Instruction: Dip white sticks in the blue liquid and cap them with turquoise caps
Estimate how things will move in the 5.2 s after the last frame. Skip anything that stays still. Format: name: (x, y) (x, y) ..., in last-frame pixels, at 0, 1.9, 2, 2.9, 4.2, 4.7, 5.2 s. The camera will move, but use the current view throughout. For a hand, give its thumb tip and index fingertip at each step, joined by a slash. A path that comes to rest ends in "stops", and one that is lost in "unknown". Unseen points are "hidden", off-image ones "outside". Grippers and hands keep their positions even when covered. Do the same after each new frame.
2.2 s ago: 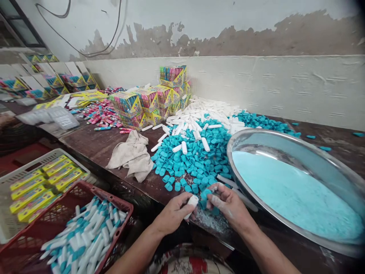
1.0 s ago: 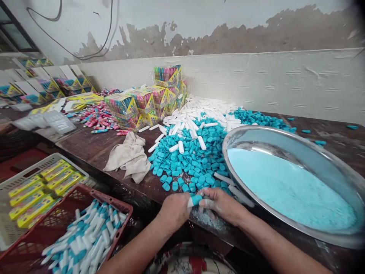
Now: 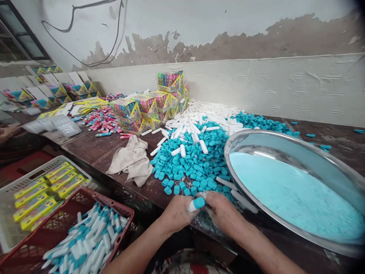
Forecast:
white plastic stick: (226, 183) hidden hidden (245, 214) hidden hidden (269, 184)
right hand: (203, 205)/(197, 205) (223, 188)/(220, 184) (221, 186)/(220, 183) (254, 217)/(245, 212) (258, 191)/(253, 193) (265, 191)/(263, 196) (273, 189)/(268, 186)

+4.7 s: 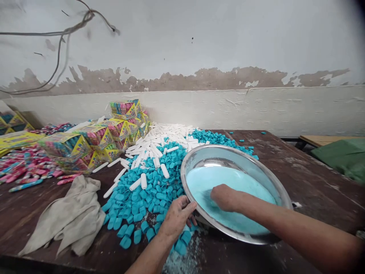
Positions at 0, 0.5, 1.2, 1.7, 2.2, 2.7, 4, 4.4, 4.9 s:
white plastic stick: hidden (216, 196) (221, 190) (204, 199) (131, 240) (121, 248) (156, 257) (161, 248) (109, 255)
turquoise cap: hidden hidden hidden hidden hidden hidden (159, 250) (165, 242) (118, 239)
left hand: (199, 201)/(197, 206) (204, 201)/(201, 198) (217, 198)/(217, 198) (210, 203)/(214, 197) (133, 241)/(138, 233) (126, 248)/(132, 240) (164, 263)/(158, 261) (164, 252)/(161, 251) (122, 247)/(117, 253)
right hand: (219, 202)/(217, 208) (221, 199)/(217, 198) (247, 205)/(223, 185) (243, 201)/(232, 186) (172, 226)/(166, 225) (157, 199)/(157, 200) (157, 253)/(165, 247) (165, 248)/(165, 244) (158, 208)/(157, 209)

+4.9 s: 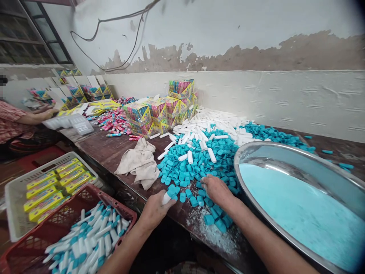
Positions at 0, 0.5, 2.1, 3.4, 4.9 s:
white plastic stick: (165, 199) (184, 197) hidden hidden hidden
turquoise cap: (172, 193) (188, 189) hidden hidden hidden
white plastic stick: hidden (255, 219) (250, 218) outside hidden
left hand: (175, 200)/(170, 201) (195, 202)/(194, 200) (132, 204)/(128, 197) (221, 197)/(225, 190) (208, 212)/(209, 206)
right hand: (204, 185)/(202, 185) (201, 203)/(194, 197) (264, 235)/(245, 213) outside/(329, 257) unknown

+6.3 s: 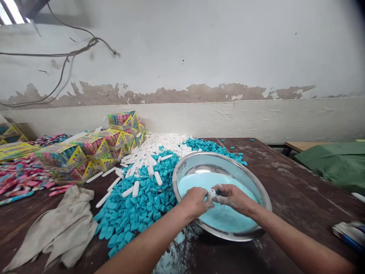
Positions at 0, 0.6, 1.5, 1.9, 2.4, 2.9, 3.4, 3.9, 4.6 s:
white plastic stick: (210, 196) (202, 191) (137, 247) (141, 245) (134, 249) (135, 250) (134, 258) (145, 267) (161, 269)
turquoise cap: hidden hidden hidden hidden hidden hidden (156, 220) (157, 256) (165, 262)
left hand: (212, 204)/(209, 200) (200, 197)/(200, 197) (141, 248)/(143, 250) (145, 246)/(149, 243) (137, 250)/(140, 251) (137, 250)/(141, 248) (138, 258)/(139, 266) outside outside/(158, 272)
right hand: (213, 199)/(211, 197) (221, 199)/(212, 187) (159, 240)/(155, 234) (161, 241)/(154, 235) (169, 211)/(163, 204) (162, 206)/(159, 207) (158, 219)/(158, 217) (154, 256)/(160, 256) (158, 265)/(166, 264)

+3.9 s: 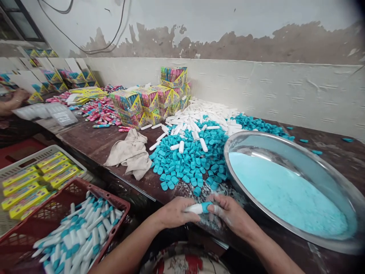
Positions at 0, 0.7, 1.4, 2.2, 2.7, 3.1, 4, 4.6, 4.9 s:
white plastic stick: (194, 209) (202, 215) (112, 214) hidden hidden hidden hidden hidden hidden
turquoise cap: (207, 207) (210, 213) (122, 206) hidden hidden hidden hidden hidden hidden
white plastic stick: (175, 147) (175, 147) (175, 147) (174, 147) (205, 197) (273, 185) (259, 184) (254, 183) (260, 184)
left hand: (201, 219)/(193, 219) (200, 219)/(199, 215) (121, 217)/(116, 218) (173, 149)/(172, 147) (207, 202)/(208, 198) (240, 184)/(235, 185) (245, 180)/(240, 188) stops
right hand: (206, 206)/(209, 208) (209, 214)/(214, 216) (203, 208)/(199, 196) (212, 204)/(207, 200) (224, 211)/(212, 194) (282, 191)/(272, 186) (262, 190)/(263, 193) (263, 190)/(261, 189) (247, 185)/(254, 189)

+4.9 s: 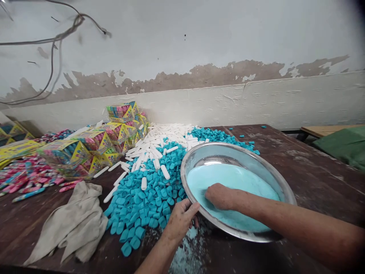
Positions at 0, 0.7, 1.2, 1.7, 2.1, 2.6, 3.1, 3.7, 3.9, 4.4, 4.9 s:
white plastic stick: (217, 196) (227, 195) (230, 197) (142, 245) (116, 255) (116, 256) (126, 265) (108, 257) (108, 255) (106, 260) (109, 263)
turquoise cap: hidden hidden hidden hidden hidden hidden (153, 236) (136, 258) stops
left hand: (200, 202)/(199, 211) (228, 198)/(225, 198) (232, 199)/(234, 198) (150, 234)/(151, 231) (125, 242)/(129, 238) (127, 242)/(131, 238) (137, 249)/(144, 248) (119, 240)/(127, 241) (119, 238)/(127, 237) (119, 244)/(129, 242) (122, 246)/(131, 245)
right hand: (209, 202)/(214, 204) (231, 202)/(229, 202) (248, 209)/(224, 195) (189, 244)/(178, 240) (154, 201)/(153, 197) (151, 213)/(150, 207) (159, 230)/(158, 225) (158, 219)/(156, 216) (157, 219)/(153, 219) (165, 220)/(165, 216) (161, 213)/(160, 208)

